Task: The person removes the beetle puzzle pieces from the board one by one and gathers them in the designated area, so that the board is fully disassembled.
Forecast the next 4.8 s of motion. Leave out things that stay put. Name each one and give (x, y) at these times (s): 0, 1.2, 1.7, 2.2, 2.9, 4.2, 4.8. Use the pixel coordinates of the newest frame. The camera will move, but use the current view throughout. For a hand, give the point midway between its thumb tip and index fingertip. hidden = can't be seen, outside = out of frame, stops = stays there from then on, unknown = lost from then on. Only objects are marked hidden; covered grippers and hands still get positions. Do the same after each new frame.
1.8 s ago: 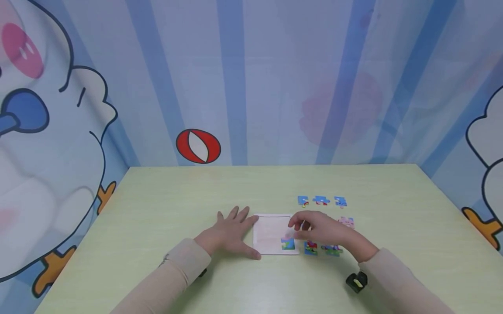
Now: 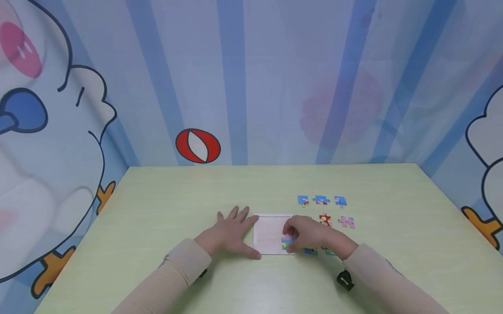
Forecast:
blue, green and pink corner puzzle piece: (288, 243) (288, 242) (288, 242) (288, 242) (313, 239) (356, 248) (356, 249)
right hand: (282, 236) (283, 236) (283, 235) (283, 232) (305, 227) (343, 236) (344, 237)

